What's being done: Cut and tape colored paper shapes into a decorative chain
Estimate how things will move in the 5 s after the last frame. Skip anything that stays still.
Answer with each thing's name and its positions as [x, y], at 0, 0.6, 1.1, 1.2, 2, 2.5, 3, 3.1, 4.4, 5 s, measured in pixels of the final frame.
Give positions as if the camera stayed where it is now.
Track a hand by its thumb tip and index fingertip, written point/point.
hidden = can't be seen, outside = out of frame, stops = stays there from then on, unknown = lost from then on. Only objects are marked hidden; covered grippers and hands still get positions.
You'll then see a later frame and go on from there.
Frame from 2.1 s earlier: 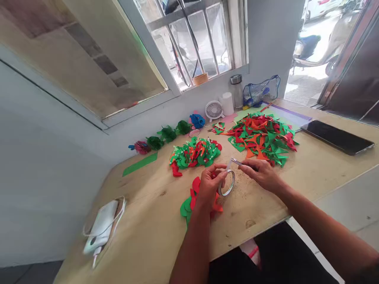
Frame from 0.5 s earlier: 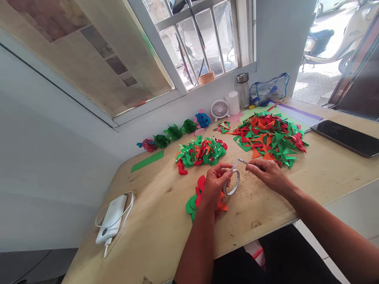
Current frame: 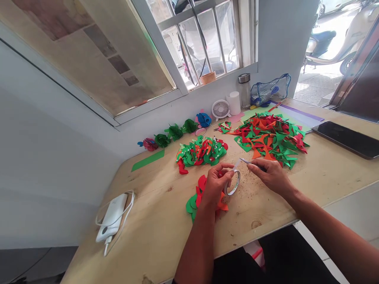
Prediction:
right hand: [247, 166]/[251, 173] [250, 164]/[249, 174] [246, 167]/[248, 169] [246, 168]/[247, 169] [245, 171]/[247, 172] stops

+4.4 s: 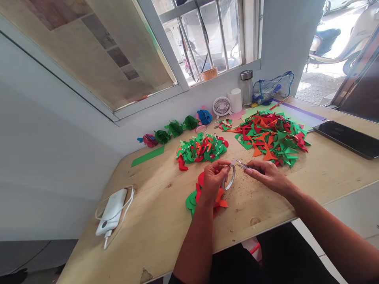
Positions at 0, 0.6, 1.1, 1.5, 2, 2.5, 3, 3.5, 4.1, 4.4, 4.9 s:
white tape roll: [229, 177] [229, 176] [229, 177] [227, 180] [225, 167] [224, 168] [225, 168] [224, 167] [226, 168] [229, 168] [227, 165]
small black thread snips: [250, 167] [249, 167] [250, 167] [251, 161] [260, 158] [258, 160] [257, 159] [260, 156] [257, 154] [256, 155] [251, 162]
left hand: [230, 167]/[232, 165] [230, 166]/[231, 165] [231, 167]/[233, 165] [232, 168]/[234, 166] [235, 171]/[241, 167] [237, 172]/[242, 168] [238, 172]/[242, 168] [237, 171]/[241, 167] [240, 171]/[244, 165] [240, 171]/[242, 163] [241, 169]/[238, 166]
right hand: [244, 170]/[247, 176] [245, 169]/[249, 177] [246, 168]/[247, 176] [251, 164]/[248, 171] [251, 161]/[251, 161] [249, 163]/[251, 166] [250, 163]/[250, 167] [252, 159]/[255, 166] [250, 161]/[253, 166] [249, 164]/[253, 167] [245, 169]/[247, 173]

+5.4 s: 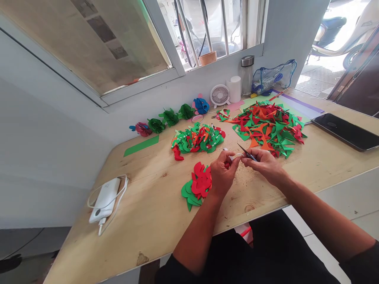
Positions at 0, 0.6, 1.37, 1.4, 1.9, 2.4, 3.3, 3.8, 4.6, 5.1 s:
white tape roll: [227, 156] [230, 156] [236, 166] [236, 166] [236, 166] [236, 166] [235, 166] [237, 167] [236, 168] [234, 163]
small black thread snips: [248, 154] [254, 150] [252, 153] [252, 153] [252, 153] [252, 153] [253, 153] [255, 150] [258, 150] [246, 152]
left hand: [239, 158]/[235, 157] [239, 160]/[238, 161] [241, 159]/[235, 160] [241, 159]/[235, 160] [241, 159]/[235, 159] [241, 158]/[235, 160] [237, 157]/[232, 158] [240, 158]/[235, 160] [236, 158]/[234, 160] [232, 153]/[229, 157]
right hand: [241, 162]/[244, 164] [245, 156]/[247, 157] [243, 158]/[243, 161] [243, 157]/[243, 161] [241, 159]/[243, 161] [240, 160]/[245, 161] [241, 160]/[247, 161] [245, 155]/[244, 153] [247, 152]/[248, 153] [245, 154]/[246, 165]

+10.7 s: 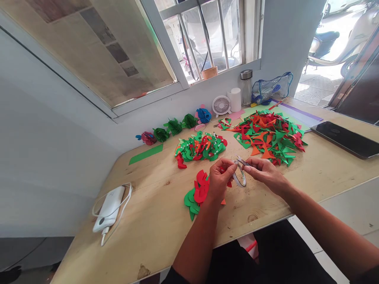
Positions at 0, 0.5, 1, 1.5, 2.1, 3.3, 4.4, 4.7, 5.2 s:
right hand: [243, 168]/[241, 172] [243, 168]/[243, 173] [243, 167]/[246, 174] [242, 165]/[250, 173] [243, 164]/[251, 172] [241, 168]/[247, 173] [241, 169]/[243, 173] [241, 170]/[242, 173] [241, 168]/[246, 173]

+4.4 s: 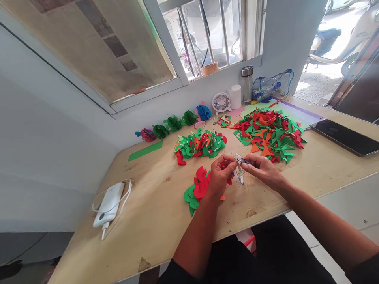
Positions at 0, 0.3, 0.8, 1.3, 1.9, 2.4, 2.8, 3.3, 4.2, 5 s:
small black thread snips: [246, 161] [246, 162] [246, 161] [246, 163] [246, 161] [245, 163] [248, 159] [252, 156] [254, 160] [252, 156]
left hand: [239, 162]/[235, 165] [240, 163]/[237, 165] [239, 162]/[236, 165] [239, 162]/[236, 163] [240, 163]/[237, 163] [236, 161]/[234, 161] [239, 163]/[236, 160] [246, 167]/[244, 163] [248, 167]/[239, 151] [237, 159]/[234, 162]
right hand: [241, 165]/[242, 169] [240, 166]/[241, 169] [241, 165]/[246, 169] [239, 167]/[242, 170] [241, 164]/[247, 170] [239, 167]/[246, 170] [242, 162]/[247, 167] [244, 161]/[246, 161] [245, 164]/[250, 166] [244, 161]/[245, 158]

